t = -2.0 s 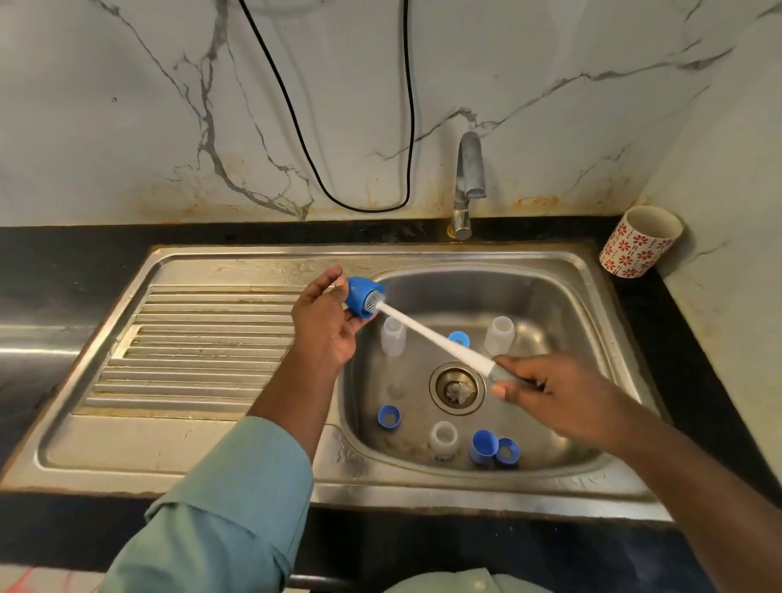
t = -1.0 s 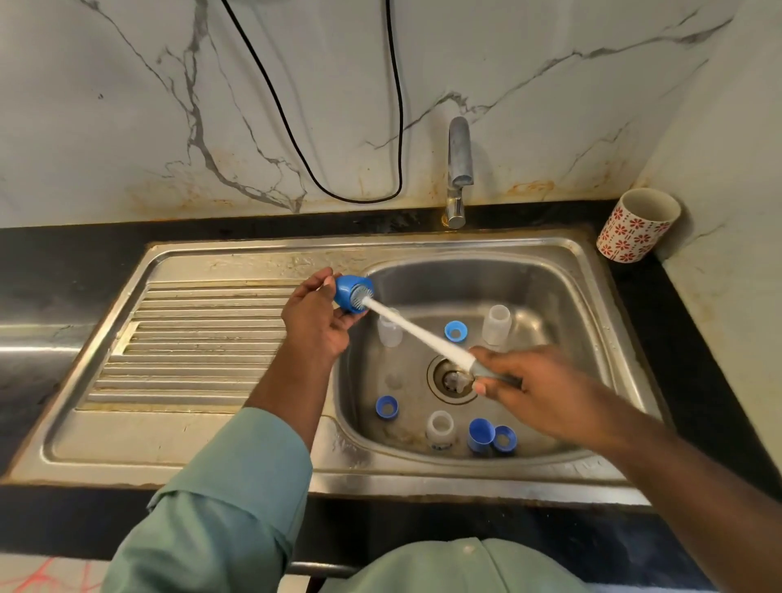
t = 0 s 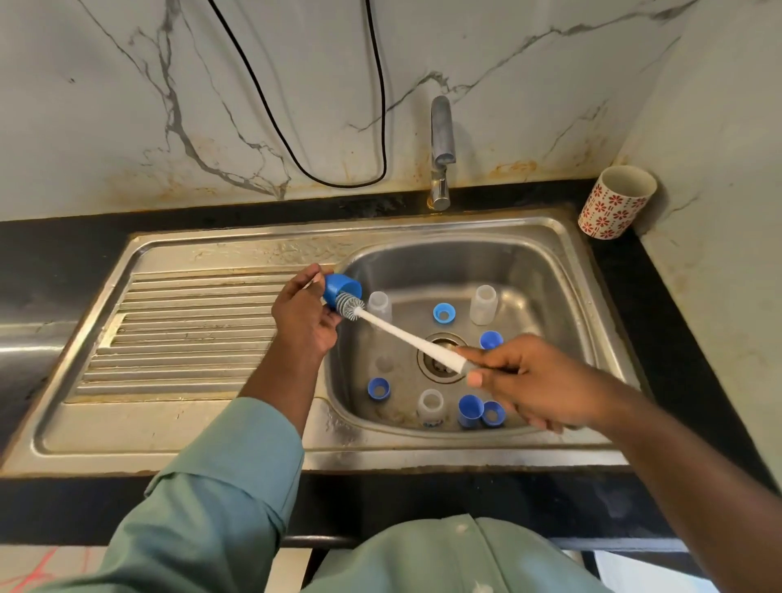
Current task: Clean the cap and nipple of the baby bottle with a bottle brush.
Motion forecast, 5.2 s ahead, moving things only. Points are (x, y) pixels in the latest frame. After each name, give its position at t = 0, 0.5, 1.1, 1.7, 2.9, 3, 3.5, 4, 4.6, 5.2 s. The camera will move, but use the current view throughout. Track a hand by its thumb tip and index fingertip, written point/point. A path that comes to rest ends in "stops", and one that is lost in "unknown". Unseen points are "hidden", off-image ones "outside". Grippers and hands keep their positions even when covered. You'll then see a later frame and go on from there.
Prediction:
white bottle brush with grey handle: (434, 351) (441, 344) (431, 319) (392, 328) (460, 290) (452, 298) (432, 290) (419, 291) (418, 297) (433, 292)
blue dome-shaped bottle cap: (341, 290) (351, 276) (336, 236) (309, 234) (382, 233) (365, 228) (351, 229) (363, 241) (336, 229) (377, 239)
left hand: (329, 280)/(325, 270) (332, 274)/(338, 281) (326, 227)/(343, 228) (296, 217)/(312, 226) (397, 217)/(374, 221) (369, 208)/(356, 219) (345, 209)/(347, 215) (341, 219)/(348, 220) (348, 206)/(337, 214) (374, 216)/(368, 216)
right hand: (469, 374)/(456, 367) (470, 372)/(451, 348) (461, 341)/(439, 318) (427, 360)/(404, 328) (480, 332)/(463, 314) (476, 341)/(457, 329) (454, 327)/(441, 326) (442, 331)/(439, 349) (438, 327)/(427, 334) (455, 326)/(437, 324)

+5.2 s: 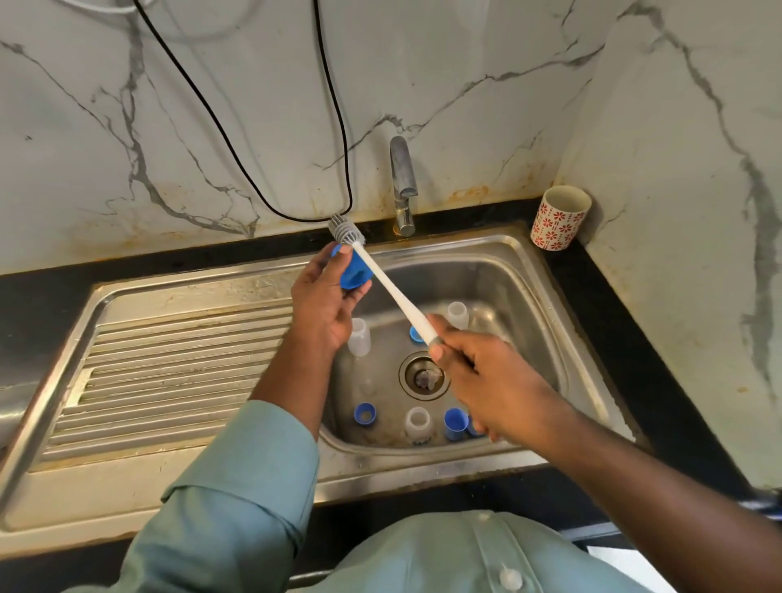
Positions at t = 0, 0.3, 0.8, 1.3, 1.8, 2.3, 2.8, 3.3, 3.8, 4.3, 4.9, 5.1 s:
white bottle brush with grey handle: (412, 313) (412, 316) (415, 325) (416, 329) (413, 330) (421, 335) (427, 338) (432, 349) (434, 358) (431, 343) (523, 332) (523, 317)
blue dome-shaped bottle cap: (353, 269) (349, 275) (344, 274) (356, 276) (339, 268) (337, 268) (352, 275) (342, 294) (358, 320) (340, 293) (474, 363) (489, 392)
left hand: (349, 248)/(342, 248) (333, 263)/(337, 259) (348, 251)/(337, 266) (341, 253)/(344, 265) (349, 251)/(341, 264) (316, 256)/(332, 260) (342, 249)/(347, 265) (350, 252)/(342, 272) (386, 290)/(337, 244) (331, 253)/(338, 255) (487, 382)/(479, 357) (482, 396)/(484, 382)
right hand: (436, 342)/(419, 342) (436, 345)/(423, 349) (436, 355)/(418, 350) (435, 357)/(420, 350) (432, 358)/(419, 362) (438, 365)/(425, 364) (443, 364)/(427, 341) (457, 381)/(444, 382) (459, 382)/(444, 376) (460, 366)/(441, 330) (541, 351)/(528, 324) (539, 334)/(529, 306)

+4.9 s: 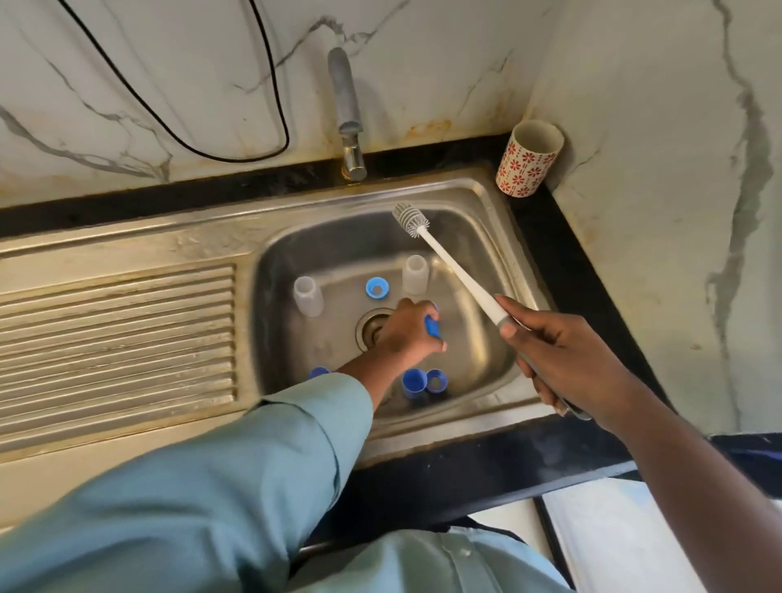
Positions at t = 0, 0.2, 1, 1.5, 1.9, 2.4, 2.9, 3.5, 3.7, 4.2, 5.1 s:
white bottle brush with grey handle: (485, 301) (486, 282) (493, 278) (446, 286) (361, 298) (323, 309) (336, 288) (358, 306) (345, 294) (326, 304) (311, 323)
blue dome-shaped bottle cap: (433, 328) (447, 354) (459, 346) stops
periwinkle cylindrical bottle cap: (414, 384) (404, 373) (359, 324) (327, 289) (248, 264) (231, 235) (239, 195) (207, 223) (237, 221) (207, 223) (199, 225)
left hand: (446, 345)/(438, 319) (441, 356)/(443, 341) (426, 375)/(421, 353) (328, 278)/(324, 283) (254, 248)/(264, 256) (218, 224)/(255, 231) (237, 170)/(253, 182) (188, 197)/(209, 207) (225, 187)/(250, 200) (208, 185)/(218, 210) (185, 203)/(222, 216)
right hand: (504, 323)/(490, 292) (503, 301)/(492, 269) (508, 293)/(495, 266) (464, 319)/(452, 276) (389, 319)/(367, 280) (347, 341)/(329, 316) (361, 333)/(340, 294) (392, 352)/(377, 307) (376, 336)/(360, 295) (349, 337)/(335, 302) (330, 353)/(309, 342)

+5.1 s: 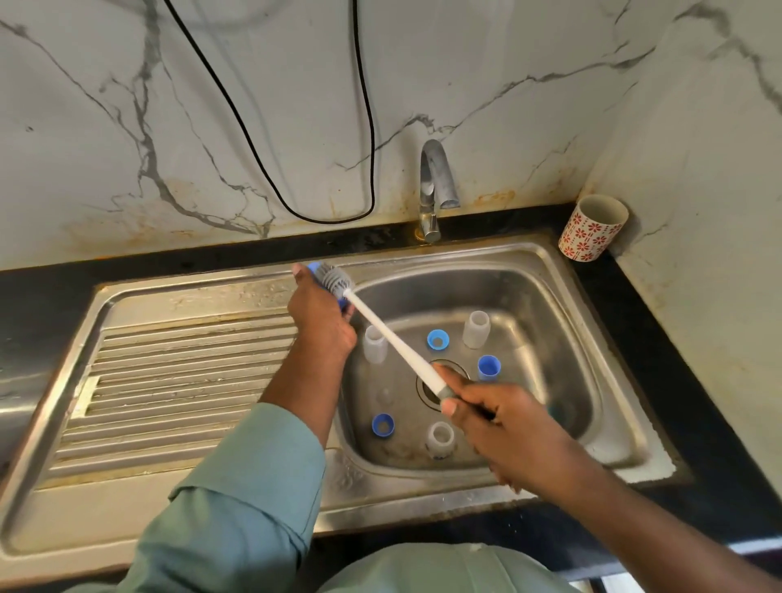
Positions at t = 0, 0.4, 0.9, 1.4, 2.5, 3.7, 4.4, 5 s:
white bottle brush with grey handle: (423, 369) (421, 335) (433, 347) (427, 343) (441, 344) (507, 359) (583, 299) (655, 227)
periwinkle cylindrical bottle cap: (323, 279) (349, 279) (360, 279) (359, 281) (357, 296) hidden (405, 429) (405, 429)
left hand: (306, 260)/(332, 271) (338, 246)/(346, 266) (369, 255)/(350, 273) (371, 252)/(353, 268) (343, 253)/(371, 279) (413, 407)/(419, 398) (432, 368)/(434, 360) (563, 270)/(555, 242)
right hand: (440, 398)/(421, 386) (441, 370)/(427, 336) (448, 385)/(433, 356) (440, 376)/(426, 357) (465, 372)/(449, 338) (543, 368)/(532, 337) (614, 316)/(609, 302) (752, 184)/(735, 194)

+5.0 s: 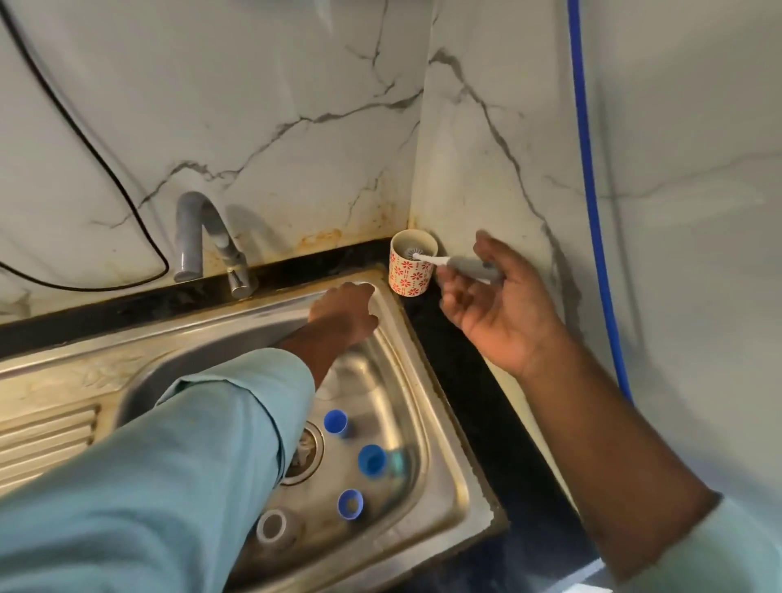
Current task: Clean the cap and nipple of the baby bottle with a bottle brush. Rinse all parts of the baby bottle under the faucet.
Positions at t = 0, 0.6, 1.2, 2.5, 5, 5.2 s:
translucent baby bottle: (320, 381) (320, 381) (320, 381) (250, 380) stops
left hand: (376, 316)/(370, 285) (342, 358)/(339, 325) (265, 392)/(262, 370) (209, 294)/(211, 290) stops
right hand: (473, 237)/(460, 248) (384, 325)/(388, 306) (308, 394)/(318, 355) (245, 381)/(252, 357) (237, 396)/(253, 368) (237, 394)/(248, 369)

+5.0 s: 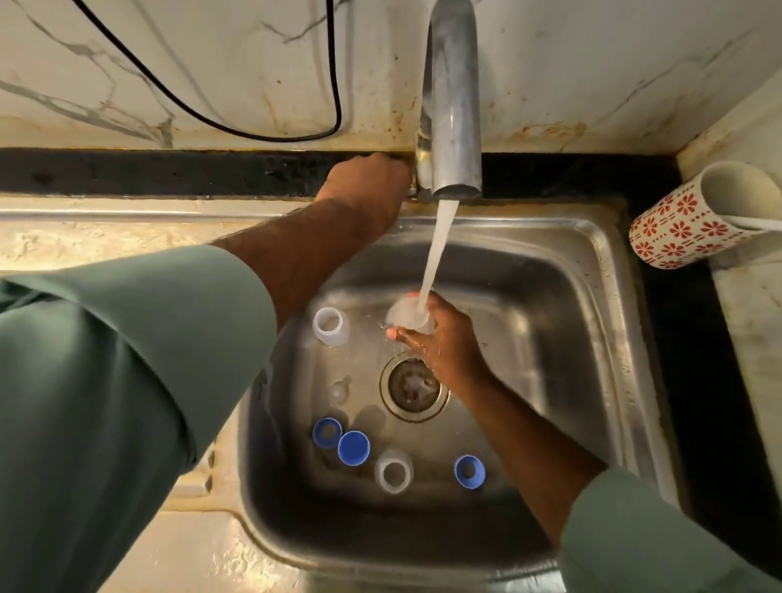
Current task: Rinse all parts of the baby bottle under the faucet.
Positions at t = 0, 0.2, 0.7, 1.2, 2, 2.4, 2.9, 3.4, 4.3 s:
translucent baby bottle: (409, 319) (409, 321) (410, 332) (411, 329) (436, 341) (441, 337) (425, 343) (436, 336) (207, 320)
chrome faucet handle: (422, 181) (422, 178) (423, 179) (424, 178) (421, 183) (421, 181) (422, 178) (421, 180) (329, 207)
left hand: (390, 194)/(388, 186) (394, 192)/(391, 182) (393, 194)/(387, 180) (392, 193)/(387, 183) (387, 193)/(386, 191) (388, 191)/(385, 191) (386, 176)/(398, 176) (395, 175)/(410, 189) (134, 393)/(141, 302)
right hand: (389, 327)/(409, 293) (391, 325)/(406, 296) (391, 325)/(410, 295) (392, 322)/(408, 297) (399, 342)/(419, 305) (418, 323)/(427, 298) (413, 319)/(402, 328) (422, 331)/(433, 310) (200, 355)/(200, 285)

